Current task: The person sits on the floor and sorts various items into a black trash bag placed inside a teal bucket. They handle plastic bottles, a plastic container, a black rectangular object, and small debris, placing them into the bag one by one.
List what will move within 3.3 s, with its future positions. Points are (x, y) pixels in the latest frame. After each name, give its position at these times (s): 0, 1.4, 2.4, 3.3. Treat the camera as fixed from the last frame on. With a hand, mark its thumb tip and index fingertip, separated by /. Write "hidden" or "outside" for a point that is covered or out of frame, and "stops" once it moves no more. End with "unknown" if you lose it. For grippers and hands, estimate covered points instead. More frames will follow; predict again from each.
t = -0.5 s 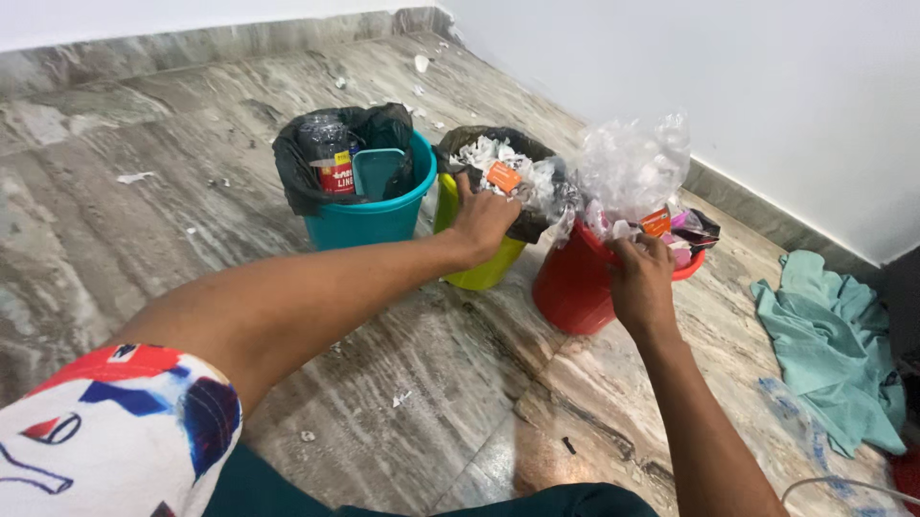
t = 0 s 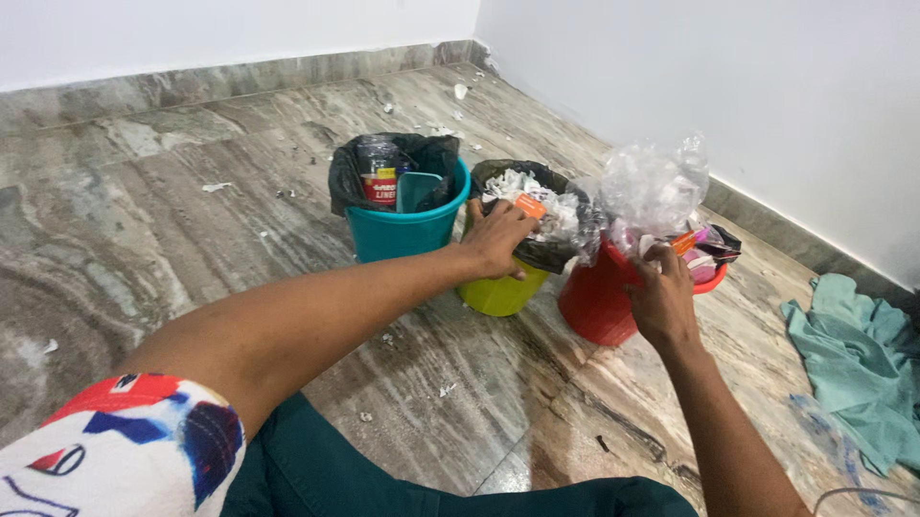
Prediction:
small orange paper card: (530, 207) (496, 188) hidden hidden
left hand: (523, 276)/(536, 229) (459, 172)/(446, 196) (551, 173)/(529, 199) (564, 190)/(537, 215)
right hand: (627, 286)/(629, 254) (581, 187)/(532, 205) (682, 209)/(625, 224) (691, 225)/(636, 239)

